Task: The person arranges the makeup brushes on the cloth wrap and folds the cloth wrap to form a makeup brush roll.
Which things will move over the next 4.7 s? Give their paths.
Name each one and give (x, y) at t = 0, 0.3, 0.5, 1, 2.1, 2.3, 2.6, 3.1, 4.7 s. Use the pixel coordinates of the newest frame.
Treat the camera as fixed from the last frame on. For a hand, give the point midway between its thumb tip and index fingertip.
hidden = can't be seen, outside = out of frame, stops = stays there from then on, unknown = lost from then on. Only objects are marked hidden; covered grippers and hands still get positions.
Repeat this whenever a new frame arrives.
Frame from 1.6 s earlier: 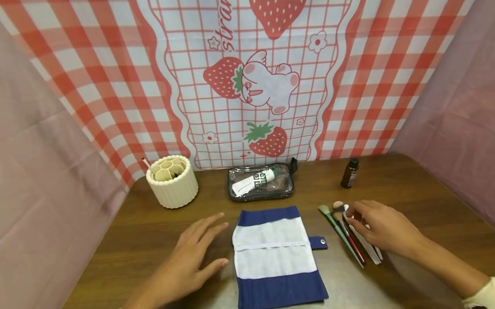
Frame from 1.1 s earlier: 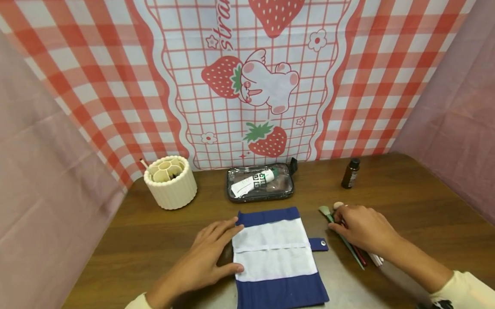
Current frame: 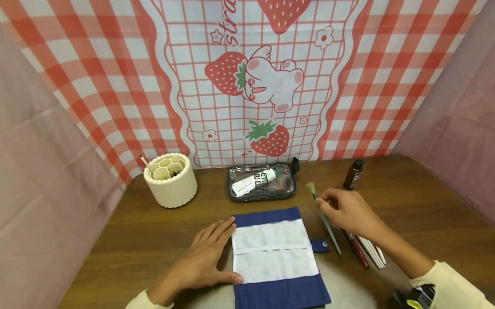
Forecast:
green makeup brush: (325, 219) (306, 211) (294, 213) (265, 207) (244, 240) (244, 246) (244, 254) stops
red-handled makeup brush: (355, 245) (355, 245) (355, 245) hidden (323, 219) hidden hidden hidden hidden
right hand: (316, 205) (299, 196) (289, 191) (265, 190) (241, 220) (242, 228) (243, 240) (256, 228) (321, 202)

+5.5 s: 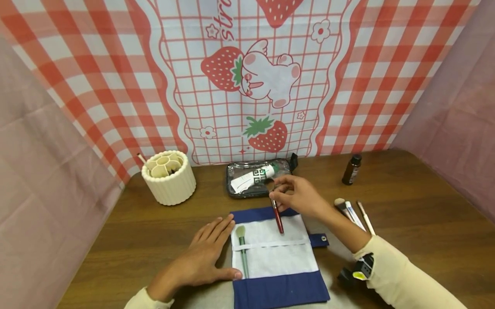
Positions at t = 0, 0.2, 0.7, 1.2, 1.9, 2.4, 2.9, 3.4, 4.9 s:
red-handled makeup brush: (275, 209) (267, 213) (259, 219) (259, 239) (263, 254) stops
large cream-handled makeup brush: (345, 212) (345, 212) (345, 212) (345, 212) (345, 212) (345, 212) (345, 212) (353, 229) (276, 202)
right hand: (271, 190) (265, 194) (258, 203) (257, 216) (261, 232) (295, 204) (344, 207) (340, 219) (277, 182)

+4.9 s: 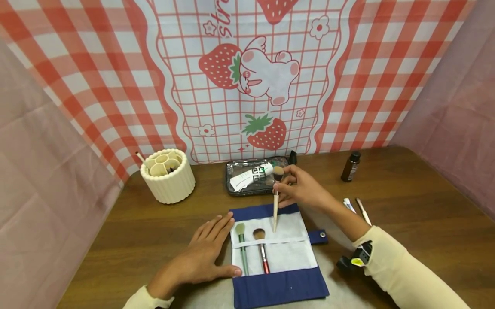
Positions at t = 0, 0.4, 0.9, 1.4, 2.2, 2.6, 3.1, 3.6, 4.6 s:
large cream-handled makeup brush: (276, 199) (273, 220) (274, 242) stops
slim white makeup brush: (350, 208) (350, 208) (350, 208) (350, 208) (350, 208) (363, 235) (363, 232) (335, 215) (283, 211)
right hand: (276, 179) (269, 195) (268, 223) (283, 212) (350, 214) (350, 216) (349, 215) (323, 194) (281, 189)

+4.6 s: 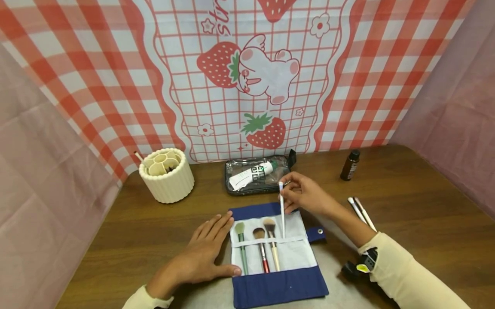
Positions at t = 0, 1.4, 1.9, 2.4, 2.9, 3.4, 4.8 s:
slim white makeup brush: (282, 211) (286, 247) stops
slim white makeup brush: (359, 215) (359, 215) (372, 230) (358, 231) (351, 226) (314, 192) (289, 224)
right hand: (280, 189) (314, 195) (349, 201) (339, 204) (329, 206) (305, 172) (283, 200)

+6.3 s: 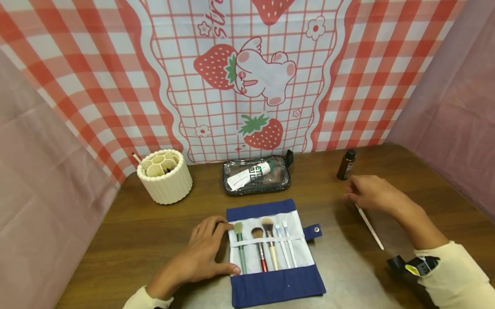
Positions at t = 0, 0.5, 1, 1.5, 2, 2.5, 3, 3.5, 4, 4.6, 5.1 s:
slim cream makeup brush with dark tip: (369, 226) (372, 222) (347, 201) (311, 192) (294, 207) (297, 233) (299, 242) (288, 229) (276, 215) stops
right hand: (345, 197) (357, 207) (335, 180) (308, 168) (291, 184) (290, 212) (294, 223) (265, 242) (263, 282) (308, 273) (310, 271)

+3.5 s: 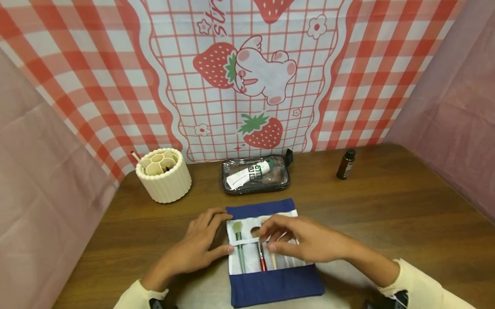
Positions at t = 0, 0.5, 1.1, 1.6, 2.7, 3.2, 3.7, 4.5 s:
navy and white cloth brush wrap: (271, 246) (274, 246) (275, 244) (273, 242) (273, 239) (273, 237) (272, 233) (271, 231)
slim cream makeup brush with dark tip: (287, 229) (276, 215) stops
left hand: (234, 233) (232, 237) (239, 282) (243, 280) (248, 271) (246, 261) (249, 261) (249, 252)
right hand: (265, 242) (263, 282) (307, 273) (309, 271) (308, 268) (305, 254) (303, 250) (303, 250)

